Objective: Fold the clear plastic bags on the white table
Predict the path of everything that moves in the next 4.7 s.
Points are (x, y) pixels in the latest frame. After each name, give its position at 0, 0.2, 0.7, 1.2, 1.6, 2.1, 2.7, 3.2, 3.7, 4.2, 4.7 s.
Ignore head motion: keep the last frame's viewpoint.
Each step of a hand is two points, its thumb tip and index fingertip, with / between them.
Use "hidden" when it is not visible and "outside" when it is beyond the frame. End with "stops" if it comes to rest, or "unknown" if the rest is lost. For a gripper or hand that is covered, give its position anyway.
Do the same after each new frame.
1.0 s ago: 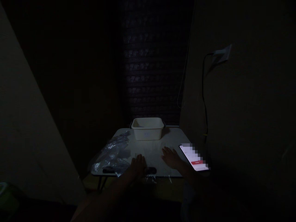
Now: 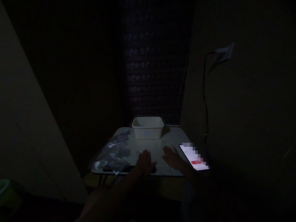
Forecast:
left hand: (155, 162)/(149, 153) (156, 162)/(151, 153) (138, 149)/(136, 147) (137, 151)/(136, 148) (137, 147)/(137, 145) (139, 146)/(139, 145) (141, 146)/(140, 144) (144, 149)/(144, 145) (146, 148)/(147, 146) unknown
right hand: (163, 157)/(162, 150) (163, 156)/(163, 148) (161, 157)/(159, 150) (151, 172)/(147, 167) (152, 178)/(147, 168) (151, 178)/(149, 174) (150, 180)/(150, 176) (151, 179)/(152, 177) (152, 182)/(153, 178) (153, 178)/(154, 177) (152, 177)/(154, 175)

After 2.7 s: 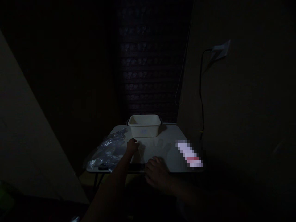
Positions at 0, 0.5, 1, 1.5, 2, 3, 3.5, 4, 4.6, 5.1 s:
clear plastic bag: (153, 155) (154, 155) (155, 155) (155, 156) (156, 156) (155, 157) (156, 158) (158, 159) (157, 158) (160, 158)
left hand: (138, 144)/(136, 142) (141, 146)/(141, 143) (142, 146)/(144, 143) unknown
right hand: (146, 178)/(146, 174) (147, 176)/(148, 174) (148, 179)/(149, 175) (149, 176)/(150, 175) (148, 174)/(150, 172) (159, 157)/(156, 152) (156, 155)/(154, 148) (152, 157)/(150, 150) (159, 149)/(157, 143) (172, 143)/(171, 143)

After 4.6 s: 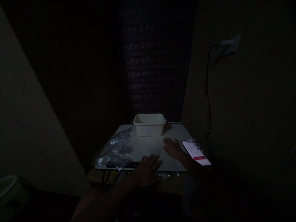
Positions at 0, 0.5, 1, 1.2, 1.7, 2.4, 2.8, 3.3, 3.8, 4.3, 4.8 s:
left hand: (160, 180)/(162, 162) (157, 159)/(157, 155) (159, 156)/(157, 152) (158, 155)/(156, 152) (163, 156)/(161, 149) (161, 158)/(160, 149) (150, 179)/(158, 163) (154, 159)/(158, 158) (154, 158)/(154, 153) (151, 156)/(151, 159) (150, 155)/(151, 157)
right hand: (164, 147)/(163, 141) (177, 142)/(177, 142) (165, 140)/(164, 141) (165, 139)/(163, 141) (169, 145)/(166, 146) (166, 157)/(163, 149) (182, 164)/(170, 154) (179, 174)/(171, 154) (169, 154)/(169, 157) stops

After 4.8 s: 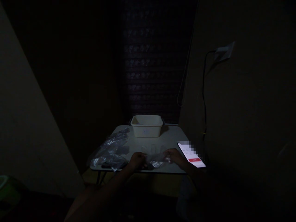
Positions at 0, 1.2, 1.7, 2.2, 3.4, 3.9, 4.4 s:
clear plastic bag: (156, 157) (155, 155) (154, 154) (154, 152) stops
left hand: (146, 156)/(147, 159) (148, 164)/(145, 155) (146, 163)/(145, 152) (144, 155)/(144, 150) (146, 156)/(144, 151) (147, 156)/(146, 152) (148, 157)/(146, 151)
right hand: (166, 155)/(164, 156) (164, 156)/(163, 151) (164, 155)/(163, 150) (162, 152)/(160, 146) stops

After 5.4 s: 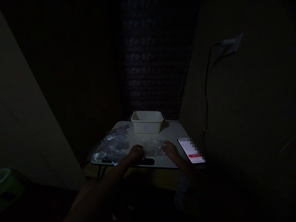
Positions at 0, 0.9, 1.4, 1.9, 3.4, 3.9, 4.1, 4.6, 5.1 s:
clear plastic bag: (153, 147) (155, 148) (155, 148) (153, 147) (155, 148) (157, 146) (153, 141) (151, 148) (152, 147)
left hand: (145, 151)/(143, 147) (154, 151)/(155, 146) (152, 152)/(148, 144) (152, 149)/(152, 143) (157, 158)/(156, 159) (159, 153)/(157, 155) (147, 136)/(149, 137) (145, 135)/(147, 139) (147, 141)/(147, 143)
right hand: (163, 147)/(162, 143) (161, 146)/(157, 142) (158, 152)/(159, 145) (153, 148)/(152, 142) unknown

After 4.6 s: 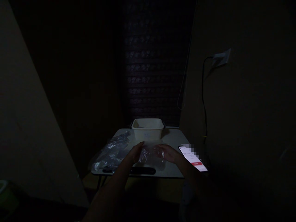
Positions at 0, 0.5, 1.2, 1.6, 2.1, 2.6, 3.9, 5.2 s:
left hand: (146, 143)/(148, 147) (148, 149)/(147, 151) (147, 148)/(146, 150) (147, 150)/(146, 150) (147, 152)/(147, 151) (147, 151)/(147, 151) (145, 154)/(147, 150) (150, 162)/(147, 154)

